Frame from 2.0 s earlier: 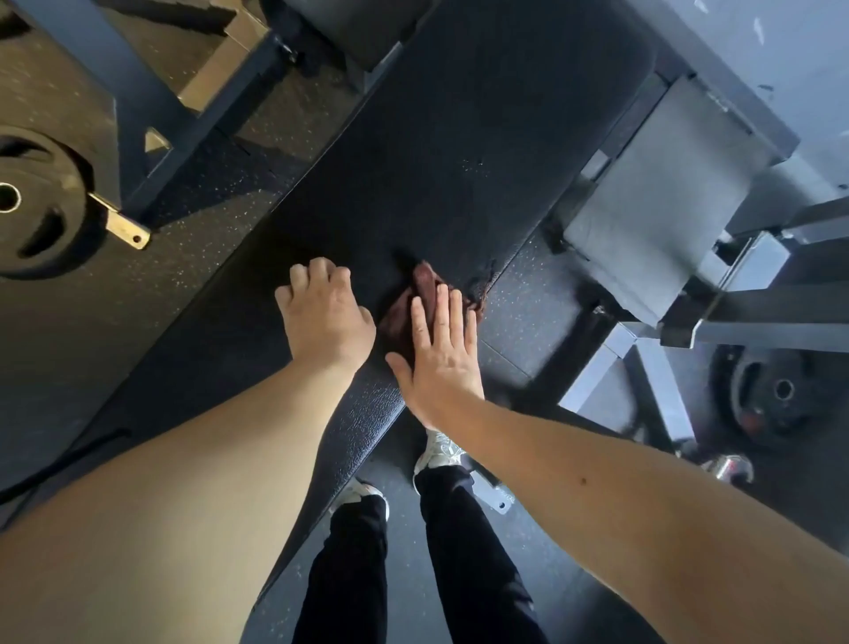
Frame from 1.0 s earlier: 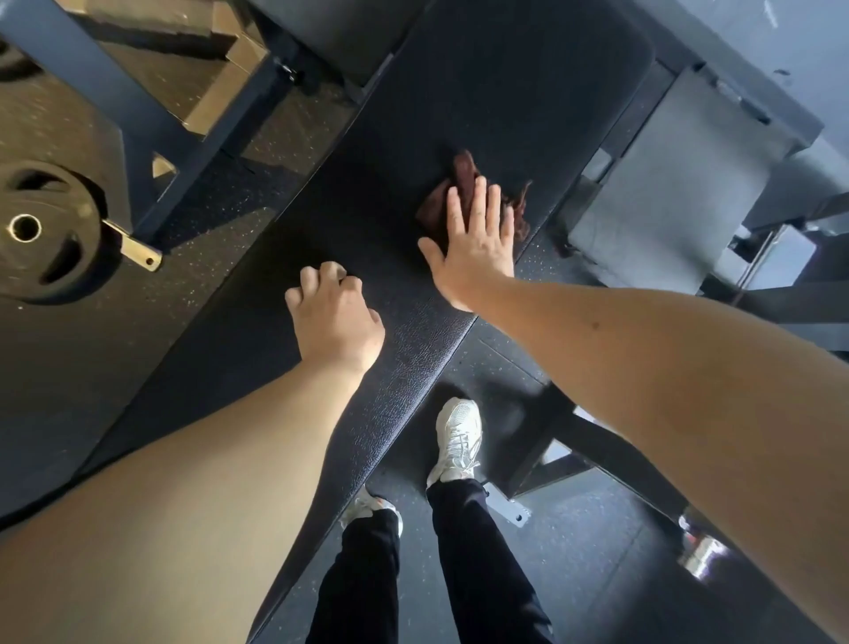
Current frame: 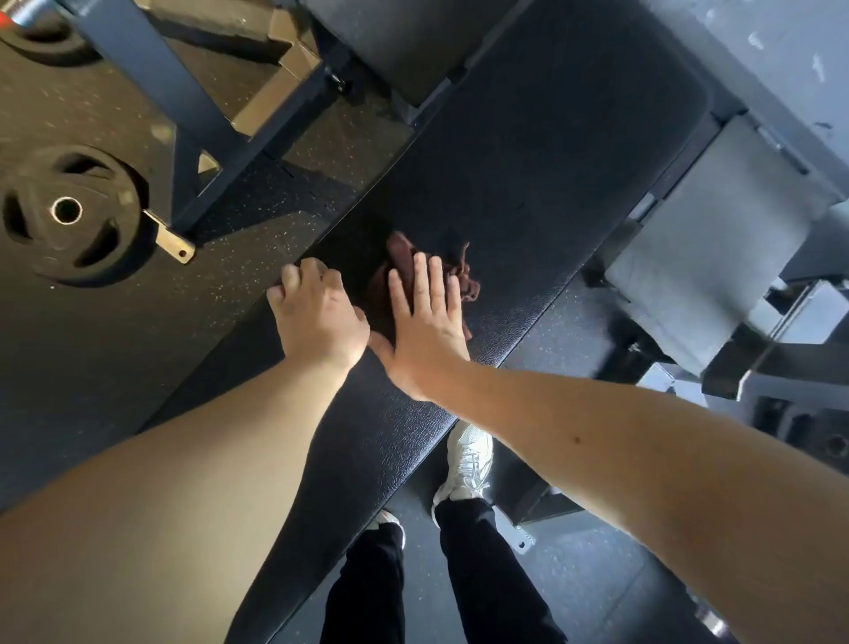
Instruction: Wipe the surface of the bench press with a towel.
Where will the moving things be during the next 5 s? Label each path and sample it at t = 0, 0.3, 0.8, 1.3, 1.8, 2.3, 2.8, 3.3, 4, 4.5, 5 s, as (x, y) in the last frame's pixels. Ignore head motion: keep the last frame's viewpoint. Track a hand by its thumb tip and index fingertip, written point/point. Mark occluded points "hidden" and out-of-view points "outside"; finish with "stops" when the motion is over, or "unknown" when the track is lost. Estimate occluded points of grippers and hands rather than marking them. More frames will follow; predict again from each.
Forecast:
dark brown towel: (419, 279) (436, 175) (369, 235) (407, 190) (436, 176) (523, 249) (508, 280) (507, 292) (539, 281) (550, 250) (551, 225)
left hand: (345, 305)/(328, 281) (339, 297)/(320, 274) (325, 284)/(306, 278) (311, 281)/(299, 269) (346, 278)/(326, 260) (407, 291)/(398, 274) (496, 309)/(481, 318) (517, 278)/(511, 267) (513, 232)/(497, 253) (487, 254)/(498, 259) (467, 228)/(455, 205)
right hand: (373, 326)/(402, 271) (386, 215)/(419, 166) (351, 277)/(346, 225) (363, 236)/(389, 183) (395, 213)/(422, 166) (498, 256)/(521, 228) (515, 264)/(514, 237) (539, 269)/(541, 258) (566, 295)/(551, 271) (586, 254)/(609, 202) (499, 236)/(539, 201)

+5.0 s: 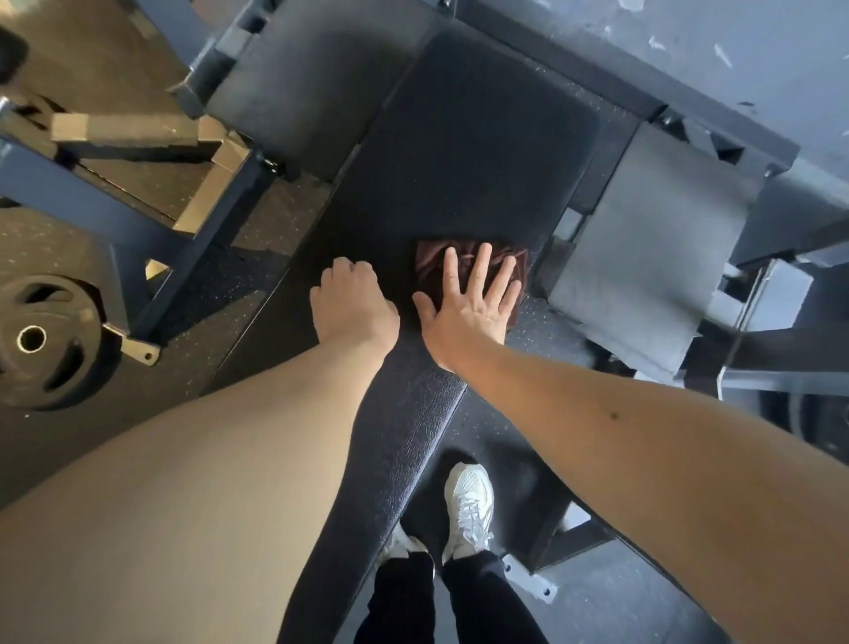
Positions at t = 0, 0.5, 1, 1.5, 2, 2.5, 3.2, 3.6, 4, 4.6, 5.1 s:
dark brown towel: (470, 272) (478, 248) (462, 281) (485, 236) (486, 224) (423, 269) (387, 245) (387, 164) (370, 178) (359, 223) (385, 195)
left hand: (383, 295)/(368, 274) (383, 294)/(359, 266) (377, 286)/(363, 268) (373, 297)/(361, 265) (309, 293)/(292, 264) (311, 297)/(297, 272) (309, 289)/(300, 273) (310, 290)/(298, 277) (311, 296)/(299, 286) (308, 287)/(301, 281) (308, 290)/(300, 276)
right hand: (420, 294)/(455, 251) (431, 265)/(465, 228) (424, 297)/(442, 261) (459, 256)/(464, 211) (473, 253)/(469, 208) (403, 303)/(399, 258) (364, 286)/(352, 247) (366, 196)/(363, 155) (360, 203)/(344, 163) (348, 260)/(327, 227) (352, 233)/(353, 189)

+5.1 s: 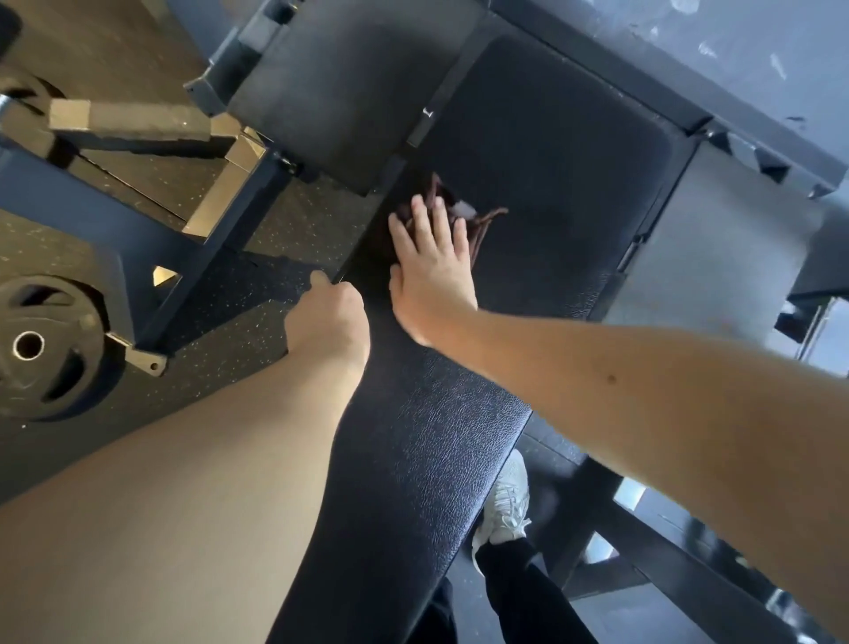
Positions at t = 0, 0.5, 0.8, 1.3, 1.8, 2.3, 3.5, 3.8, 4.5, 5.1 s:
dark brown towel: (435, 223) (462, 277) (535, 211) (574, 238) (603, 237) (651, 121) (561, 205) (595, 98) (572, 75) (539, 117)
left hand: (345, 327)/(337, 310) (351, 308)/(334, 283) (420, 279)/(401, 254) (487, 269)/(480, 243) (505, 281)/(507, 244) (512, 271)/(509, 255) (498, 256)/(505, 243) (440, 236)/(435, 217) (438, 233)/(442, 201) (442, 225)/(436, 205)
right hand: (397, 265)/(399, 215) (415, 340)/(404, 288) (507, 242)/(505, 196) (572, 279)/(555, 224) (581, 275)/(582, 223) (650, 148)/(650, 109) (547, 242)/(530, 202) (584, 130)/(584, 84) (571, 105)/(568, 62) (542, 151)/(521, 97)

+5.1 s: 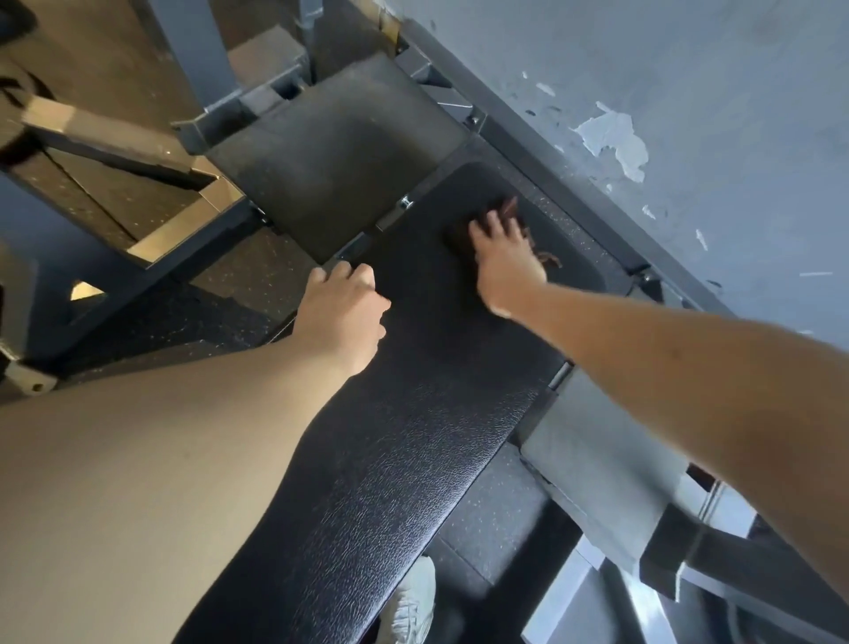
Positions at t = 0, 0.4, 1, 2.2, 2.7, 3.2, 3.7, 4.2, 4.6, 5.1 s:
dark brown towel: (494, 235) (461, 264) (459, 210) (498, 184) (391, 250) (402, 261) (389, 370) (469, 391) (429, 508) (400, 614)
left hand: (382, 312)/(381, 291) (359, 293)/(341, 276) (352, 291)/(345, 285) (353, 286)/(347, 287) (310, 296)/(318, 276) (241, 337)/(227, 321) (285, 360)/(279, 345) (329, 384)/(326, 363) (409, 507)/(396, 494) (413, 566)/(413, 552)
right hand: (491, 264)/(480, 214) (450, 302)/(444, 250) (445, 239)/(446, 194) (481, 204)/(494, 174) (373, 294)/(363, 246) (398, 292)/(381, 250) (402, 427)/(372, 365) (464, 439)/(450, 381) (450, 505)/(453, 460) outside/(481, 561)

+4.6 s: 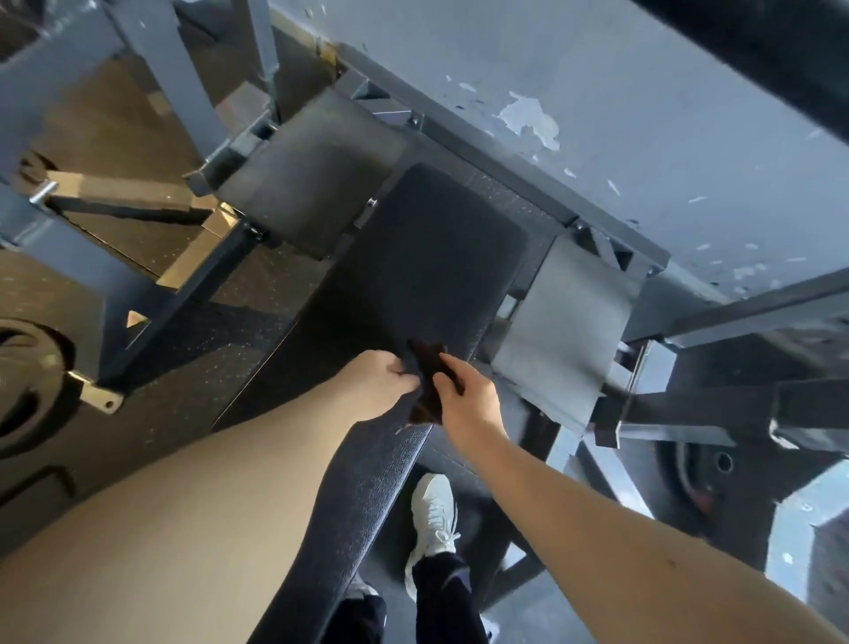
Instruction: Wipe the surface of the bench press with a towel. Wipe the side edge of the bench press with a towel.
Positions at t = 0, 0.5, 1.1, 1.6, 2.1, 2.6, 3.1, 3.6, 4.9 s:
dark brown towel: (428, 381) (423, 440) (434, 494) (421, 571) (440, 569) (491, 413) (514, 325) (516, 293) (504, 301)
left hand: (416, 378)/(408, 379) (425, 408)/(424, 406) (409, 464)/(387, 468) (414, 579)/(427, 589) (410, 579)/(428, 550) (454, 415)/(450, 395) (487, 341)/(475, 318) (493, 334)/(483, 313) (495, 335)/(484, 321)
right hand: (440, 375)/(438, 353) (444, 450)/(466, 410) (441, 506)/(452, 496) (413, 554)/(424, 540) (454, 561)/(452, 530) (517, 409)/(516, 394) (524, 328)/(532, 317) (527, 292)/(531, 274) (521, 296)/(519, 276)

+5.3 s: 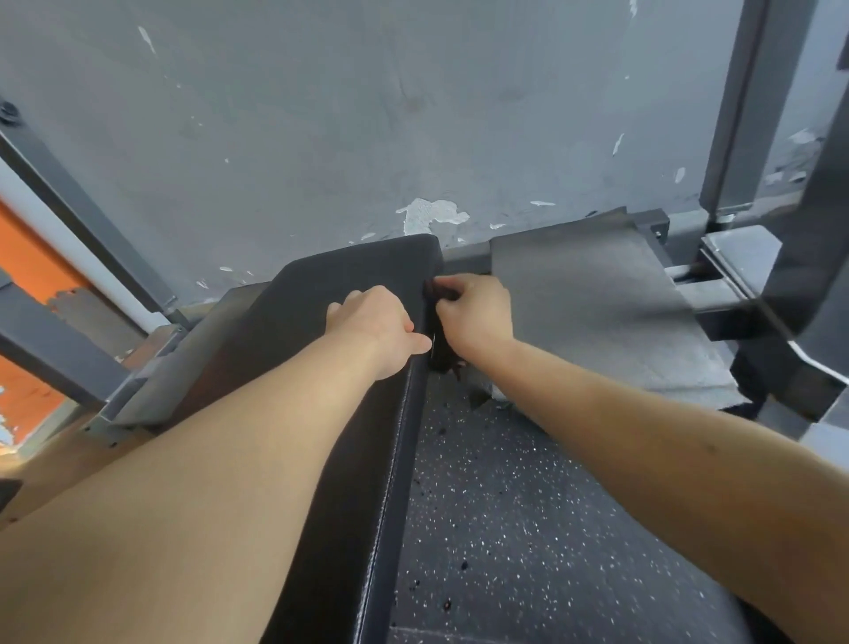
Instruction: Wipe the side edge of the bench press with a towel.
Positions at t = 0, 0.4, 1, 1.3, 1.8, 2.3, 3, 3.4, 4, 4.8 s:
dark brown towel: (440, 325) (442, 307) (442, 319) (439, 396) (438, 413) (434, 389) (433, 473) (459, 512) (445, 534) (435, 436)
left hand: (431, 329)/(413, 323) (401, 333)/(402, 356) (399, 332)/(408, 345) (406, 331)/(406, 329) (422, 337)/(416, 337) (385, 381)/(386, 396) (378, 401)/(382, 398) (406, 474)/(412, 412) (437, 484)/(436, 485) (357, 497)/(360, 473)
right hand: (452, 306)/(434, 283) (458, 294)/(440, 272) (454, 304)/(438, 280) (447, 374)/(429, 345) (449, 390)/(432, 357) (446, 371)/(430, 338) (438, 446)/(421, 408) (468, 484)/(445, 460) (432, 518)/(455, 476) (436, 427)/(423, 404)

